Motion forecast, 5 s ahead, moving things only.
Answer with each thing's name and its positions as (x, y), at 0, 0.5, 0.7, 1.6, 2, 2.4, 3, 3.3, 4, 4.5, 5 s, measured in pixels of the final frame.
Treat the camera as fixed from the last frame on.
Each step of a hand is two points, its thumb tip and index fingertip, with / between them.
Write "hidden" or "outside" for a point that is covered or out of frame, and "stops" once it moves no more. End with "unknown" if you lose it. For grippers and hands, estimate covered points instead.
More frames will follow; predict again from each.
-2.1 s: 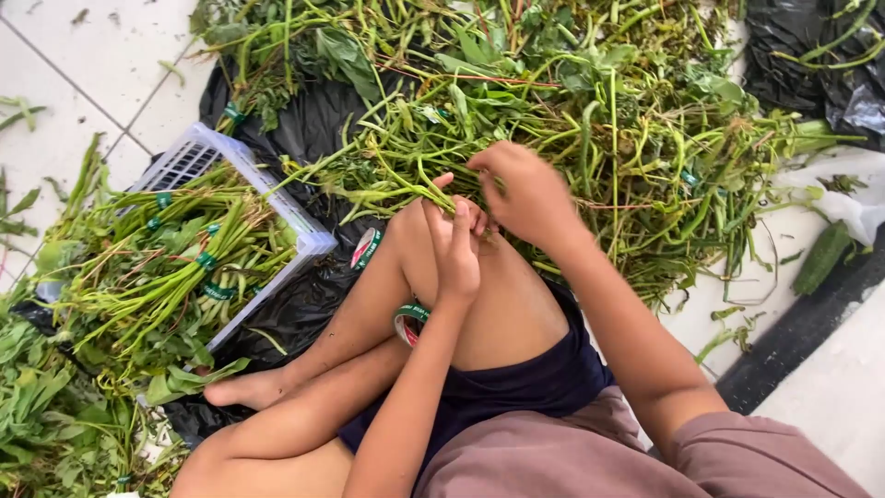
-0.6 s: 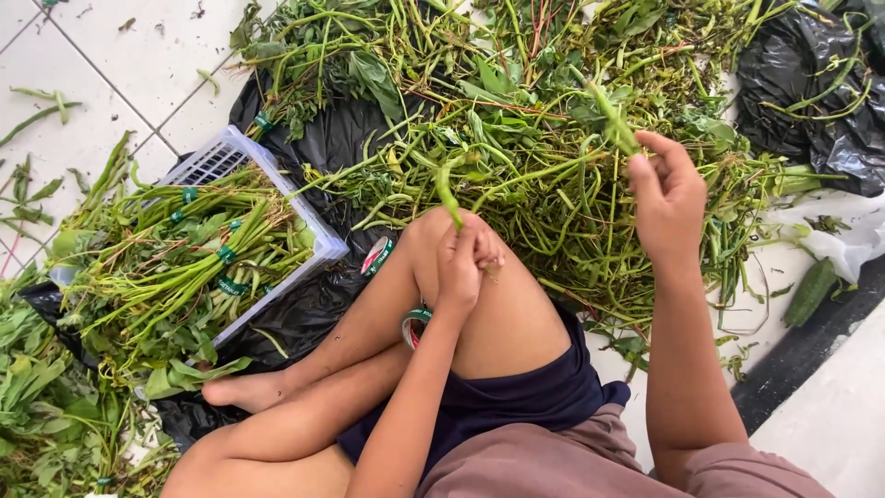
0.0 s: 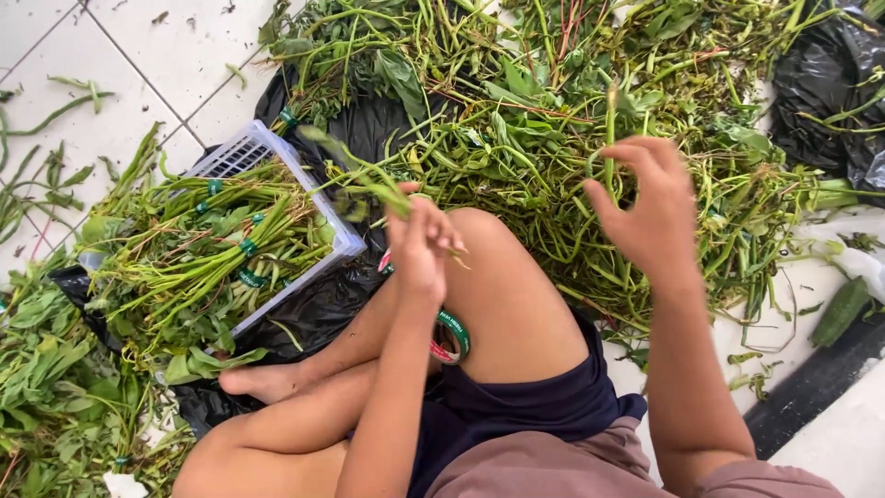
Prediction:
small bunch of leafy green stems: (394, 202) hidden hidden (419, 205) (426, 207) (431, 208) (330, 268) (281, 321) (285, 341) (273, 354) (279, 348)
crumpled green tape scrap: (476, 135) (476, 135) (476, 135) (472, 150) (473, 204) (447, 236) (338, 348) (292, 383) (301, 361) (279, 339) (306, 315)
right hand: (589, 178)/(602, 152) (485, 183)/(496, 148) (487, 183)/(497, 152) (477, 168)/(478, 154) (481, 225)/(486, 218) (463, 237)/(456, 222) (385, 322)/(388, 321) (342, 354)/(377, 358) (365, 368)/(330, 330) (365, 366)/(338, 328) (362, 365)/(336, 327)

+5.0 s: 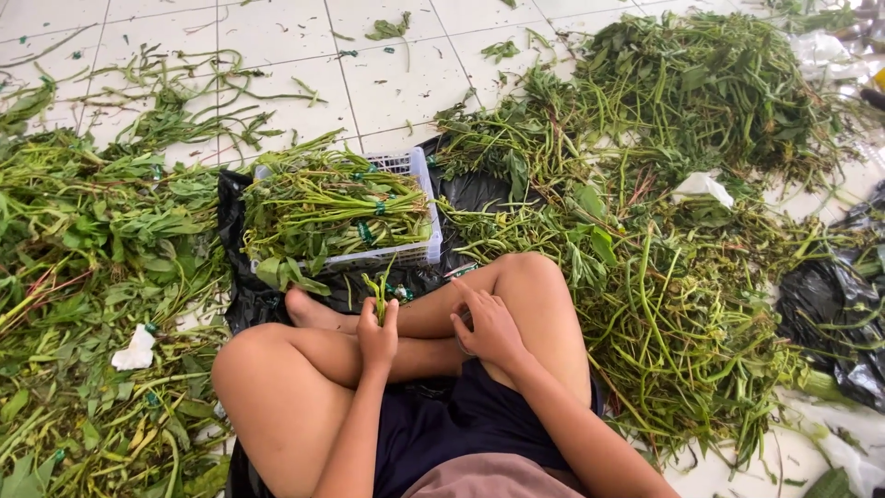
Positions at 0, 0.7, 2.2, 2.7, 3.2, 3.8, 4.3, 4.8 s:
small bunch of leafy green stems: (380, 299) (474, 286) (491, 235) (490, 236) (509, 228) (468, 224) hidden hidden
green stem with leaves: hidden hidden (615, 224) (628, 185) (511, 234) hidden hidden hidden
left hand: (393, 303)/(389, 310) (480, 304)/(478, 304) (509, 235)/(499, 234) (505, 239)/(500, 239) (504, 230)/(511, 234) (474, 236)/(479, 233) (505, 247)/(503, 237) (516, 236)/(516, 230)
right hand: (453, 321)/(452, 284) (492, 308)/(521, 249) (621, 238)/(616, 220) (600, 195)/(600, 199) (506, 244)/(503, 253) (485, 251)/(484, 264) (548, 232)/(551, 230) (541, 235)/(552, 234)

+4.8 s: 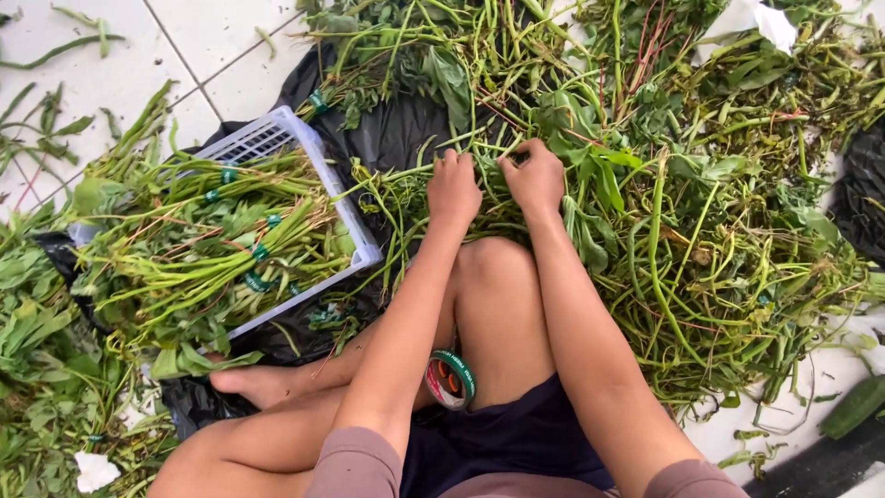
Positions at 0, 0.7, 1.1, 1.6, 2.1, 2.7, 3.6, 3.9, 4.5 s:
bunch of green beans: hidden hidden (377, 214) (338, 320) (264, 319) (326, 329) (387, 283) (442, 158) (453, 131)
left hand: (466, 177)/(465, 164) (433, 166)/(435, 165) (367, 213)/(375, 192) (314, 284)/(320, 282) (280, 317)/(282, 323) (326, 340)/(315, 330) (401, 276)/(401, 298) (453, 147)/(434, 180) (454, 143)/(447, 150)
right hand: (503, 164)/(519, 156) (494, 195)/(500, 180) (509, 191)/(510, 181) (497, 215)/(510, 212) (413, 246)/(414, 250) (327, 343)/(323, 333) (506, 166)/(500, 150) (500, 180)/(486, 177) (487, 168)/(487, 178)

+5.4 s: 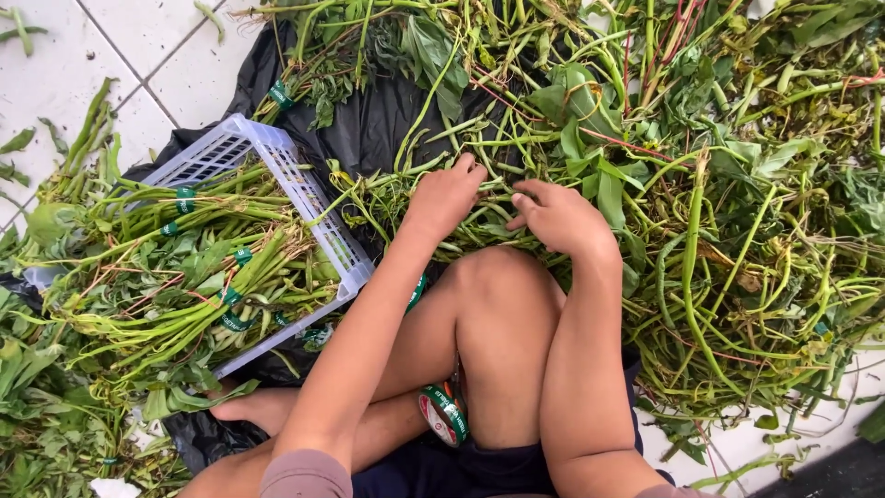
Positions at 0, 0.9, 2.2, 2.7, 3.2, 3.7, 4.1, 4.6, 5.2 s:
bunch of green beans: (466, 160) hidden (488, 113) (455, 104) (506, 161) (344, 238) (278, 411) (296, 446) (302, 464)
left hand: (472, 190)/(474, 178) (466, 172)/(488, 169) (492, 129)/(468, 109) (457, 111)/(457, 88) (509, 178)/(493, 184) (332, 207)/(353, 218) (244, 384)/(274, 409) (267, 402)/(277, 401) (280, 415)/(306, 422)
right hand: (522, 199)/(519, 193) (516, 211)/(514, 207) (521, 199)/(517, 199) (524, 193)/(551, 161) (527, 199)/(549, 173) (514, 212)/(514, 200) (426, 289)/(418, 276) (316, 489)/(312, 474) outside/(345, 495)

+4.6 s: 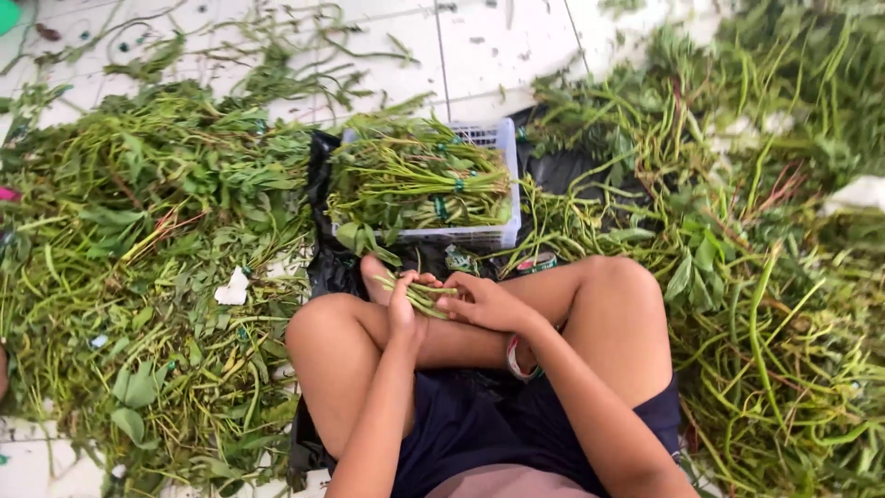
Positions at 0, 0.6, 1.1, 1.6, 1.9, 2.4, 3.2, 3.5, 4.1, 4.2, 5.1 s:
bunch of green beans: (423, 296) (423, 307) (415, 305) (421, 272) (435, 238) (489, 198) (492, 196) (497, 188) stops
left hand: (408, 272)/(412, 278) (421, 276)/(429, 294) (408, 272)/(418, 290) (412, 246)/(421, 263) (427, 207)/(434, 227) (494, 183)/(495, 205) (499, 182)/(494, 206) (505, 175)/(513, 188) (508, 172)/(512, 195) (509, 175)/(518, 190) (512, 176)/(500, 206)
right hand: (445, 305)/(444, 298) (439, 326)/(447, 334) (432, 320)/(448, 340) (444, 304)/(456, 328) (529, 246)/(528, 268) (548, 224)/(548, 221) (581, 163)/(582, 160) (525, 163)/(530, 181) (559, 162)/(562, 158) (578, 176)/(586, 171) (574, 198)/(584, 206)

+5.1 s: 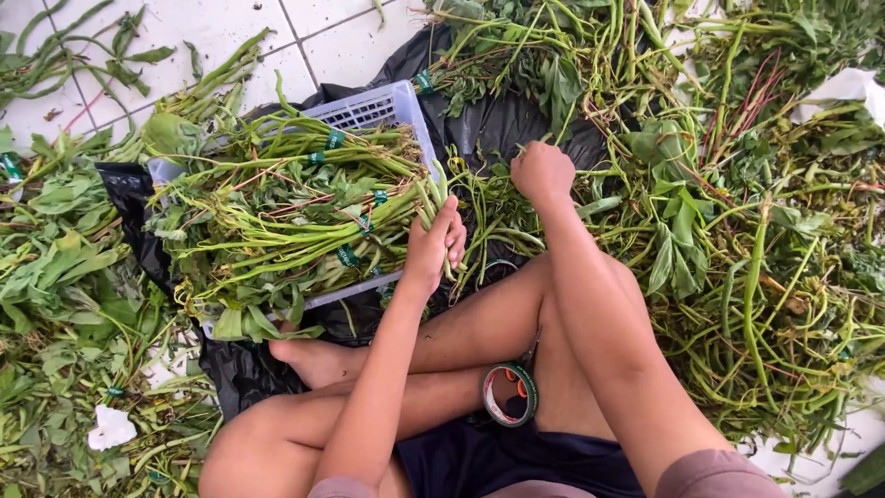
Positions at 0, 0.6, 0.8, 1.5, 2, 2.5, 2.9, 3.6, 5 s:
bunch of green beans: (438, 219) (444, 216) (450, 214) (447, 215) (447, 221) (437, 246) (443, 285) (415, 341) (367, 368)
handful of green beans: (526, 149) (545, 132) (532, 143) (478, 161) (501, 124) (606, 164) (553, 209) hidden hidden
left hand: (450, 196)/(445, 247) (457, 185)/(465, 233) (459, 186)/(466, 226) (454, 186)/(457, 229) (458, 191)/(461, 235) (453, 220)/(452, 240) (474, 270)/(455, 288) (454, 324)/(440, 317) (350, 343)/(371, 370)
right hand: (519, 163)/(532, 170) (533, 145)/(551, 145) (526, 159)/(539, 170) (485, 177)/(489, 164) (490, 142)/(499, 135) (581, 168)/(596, 169) (543, 228)/(536, 220) (441, 376)/(432, 368) (431, 385)/(400, 372)

